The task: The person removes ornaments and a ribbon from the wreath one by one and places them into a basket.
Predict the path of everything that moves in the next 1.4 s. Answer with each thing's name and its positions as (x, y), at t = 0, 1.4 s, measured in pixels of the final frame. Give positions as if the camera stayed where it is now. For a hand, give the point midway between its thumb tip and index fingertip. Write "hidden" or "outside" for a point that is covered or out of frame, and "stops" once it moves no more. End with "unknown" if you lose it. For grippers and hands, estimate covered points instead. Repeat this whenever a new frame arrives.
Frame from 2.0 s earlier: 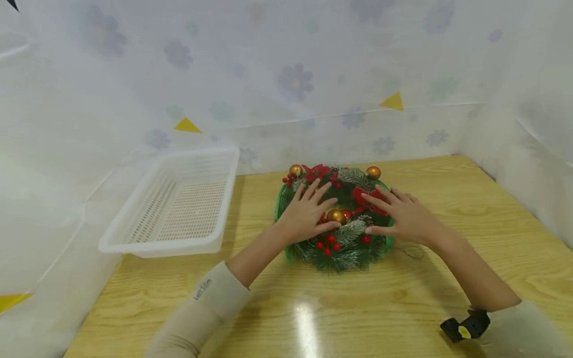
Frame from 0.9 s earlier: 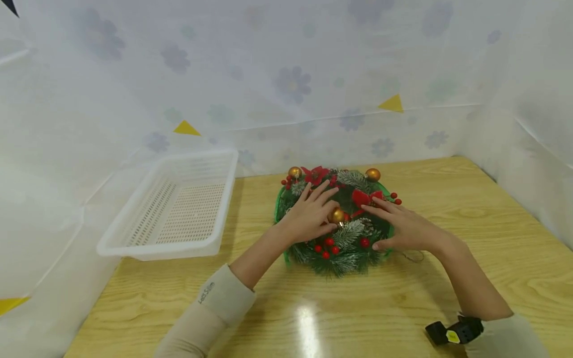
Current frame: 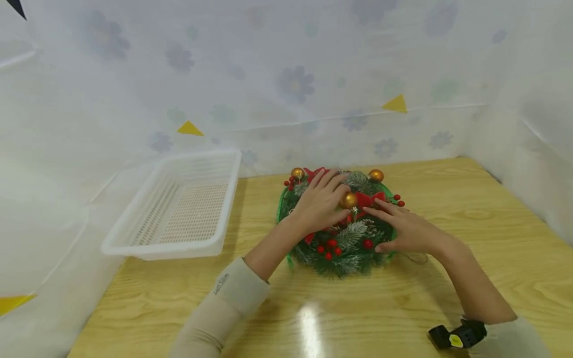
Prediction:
shiny gold ball ornament: (349, 200) (331, 176)
left hand: (352, 200) (333, 177)

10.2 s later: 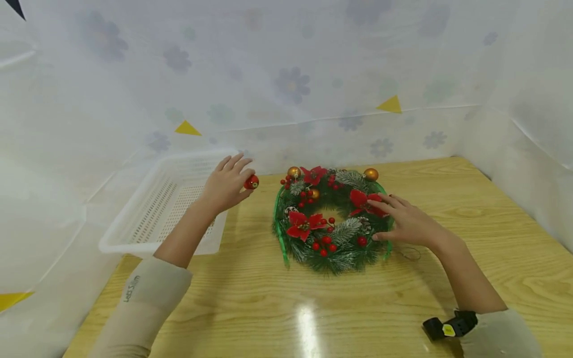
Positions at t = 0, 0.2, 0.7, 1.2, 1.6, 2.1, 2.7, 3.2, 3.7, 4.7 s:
red ball ornament: (252, 182) (233, 181) (203, 191) (192, 206) (194, 212) (194, 218) (196, 221) stops
left hand: (255, 182) (237, 182) (205, 191) (194, 207) (197, 214) (198, 220) (200, 221) (205, 208) (238, 180) (294, 172)

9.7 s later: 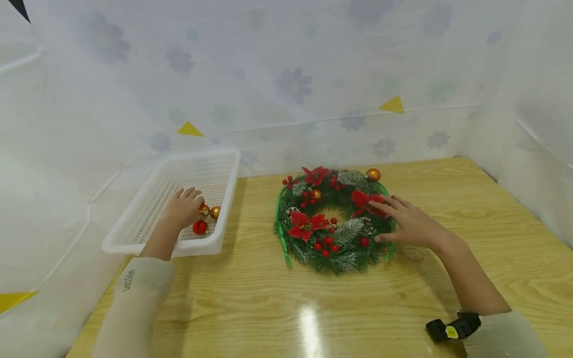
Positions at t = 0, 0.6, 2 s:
shiny gold ball ornament: (203, 210) (207, 221) (207, 221)
left hand: (205, 212) (208, 212) (316, 174)

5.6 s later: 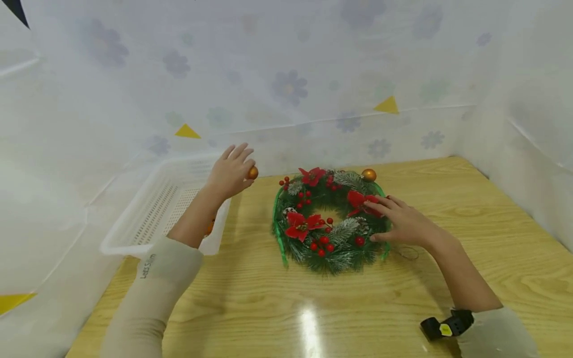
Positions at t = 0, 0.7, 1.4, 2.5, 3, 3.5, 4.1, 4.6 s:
matte gold ball ornament: (252, 172) (206, 190) (202, 210) (201, 216) stops
left hand: (254, 173) (207, 190) (205, 211) (217, 190) (307, 210) (333, 243) (316, 242) (297, 228)

